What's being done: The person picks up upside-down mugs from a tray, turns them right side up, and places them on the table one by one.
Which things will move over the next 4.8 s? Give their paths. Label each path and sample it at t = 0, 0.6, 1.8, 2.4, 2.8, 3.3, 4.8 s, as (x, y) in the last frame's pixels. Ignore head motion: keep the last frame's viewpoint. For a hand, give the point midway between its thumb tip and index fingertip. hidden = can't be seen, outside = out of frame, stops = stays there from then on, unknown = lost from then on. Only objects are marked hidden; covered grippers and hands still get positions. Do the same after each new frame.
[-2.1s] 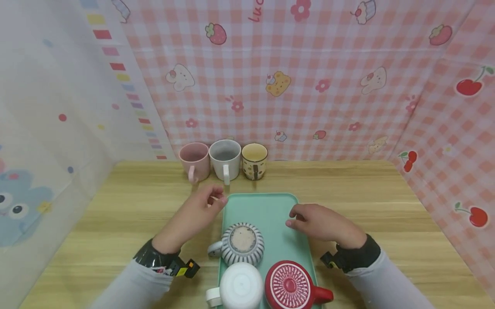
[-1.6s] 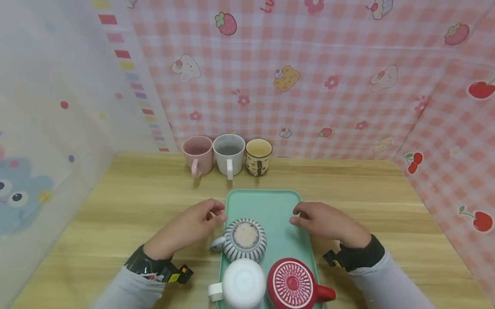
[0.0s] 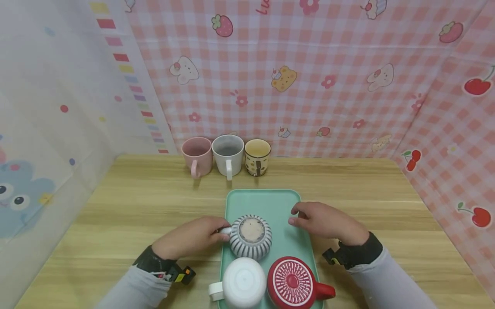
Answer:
gray and white striped mug: (251, 236) (252, 235) (263, 193) (265, 166) (269, 171) (274, 176) (280, 170)
left hand: (230, 234) (229, 234) (238, 204) (248, 179) (250, 183) (256, 190) (281, 199)
right hand: (286, 215) (286, 217) (286, 217) (285, 217) (275, 211) (271, 208) (282, 198)

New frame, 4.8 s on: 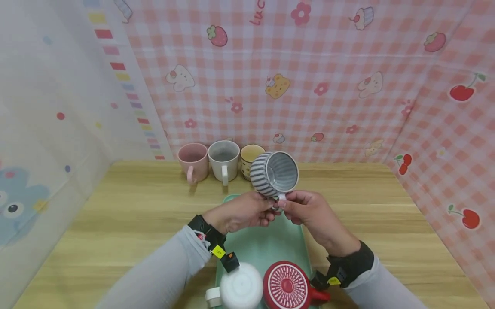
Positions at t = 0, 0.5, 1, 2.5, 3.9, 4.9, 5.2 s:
left hand: (276, 203) (275, 203) (262, 201) (225, 223) stops
right hand: (277, 202) (278, 198) (283, 194) (279, 175) (285, 186) (294, 258) (309, 289)

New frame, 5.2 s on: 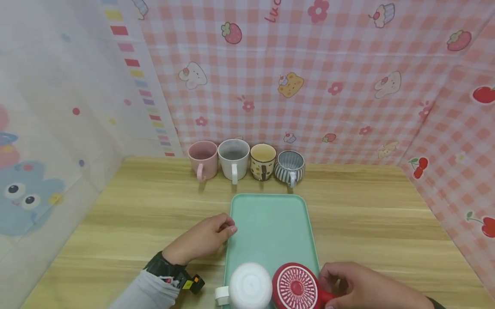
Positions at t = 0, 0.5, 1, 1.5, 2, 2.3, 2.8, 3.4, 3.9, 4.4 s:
red mug with white interior: (296, 288) (296, 287) (295, 283) (295, 280) (298, 272) (301, 250) (294, 215) (288, 187) (285, 188) (278, 188)
left hand: (236, 226) (236, 226) (236, 227) (236, 227) (236, 227) (236, 226) (236, 227) (236, 227) (237, 227) (254, 218)

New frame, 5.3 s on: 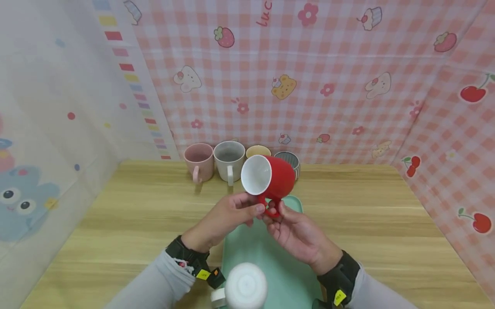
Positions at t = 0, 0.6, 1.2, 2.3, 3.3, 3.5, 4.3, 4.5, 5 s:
red mug with white interior: (268, 177) (272, 179) (275, 183) (289, 161) (317, 162) (318, 165) stops
left hand: (263, 205) (264, 204) (267, 204) (286, 180) (316, 174) stops
right hand: (272, 197) (266, 205) (262, 213) (285, 227) (307, 239) stops

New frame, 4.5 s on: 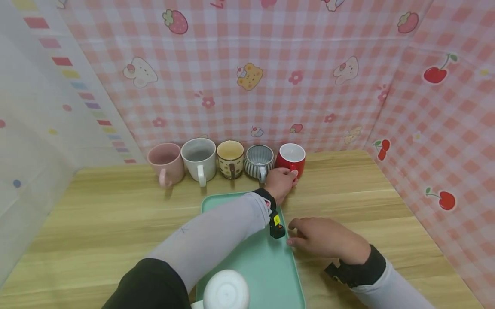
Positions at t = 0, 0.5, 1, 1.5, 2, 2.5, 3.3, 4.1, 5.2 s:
tall white mug with steel interior: (227, 292) (227, 292) (227, 292) (227, 292) (227, 292) (227, 292) (228, 296) (235, 293) (240, 280)
left hand: (293, 171) (291, 170) (270, 160) (231, 180) (210, 207) (218, 234) (206, 295) (205, 298) (214, 272)

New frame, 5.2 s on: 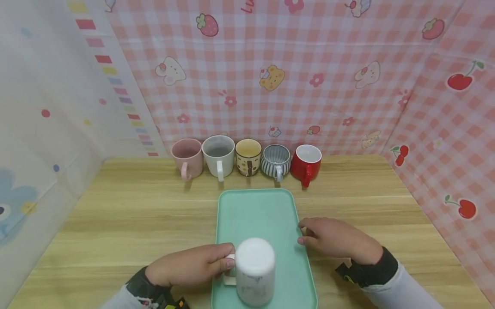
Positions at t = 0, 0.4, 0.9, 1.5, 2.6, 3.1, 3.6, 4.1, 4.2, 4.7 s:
tall white mug with steel interior: (255, 271) (259, 257) (265, 232) (270, 201) (262, 196) (263, 192) (264, 194) (269, 199) stops
left hand: (232, 261) (236, 250) (239, 229) (245, 208) (242, 202) (250, 208) (259, 219) (264, 228) stops
right hand: (294, 233) (294, 233) (293, 233) (293, 233) (264, 234) (270, 219) (276, 215) (279, 218) stops

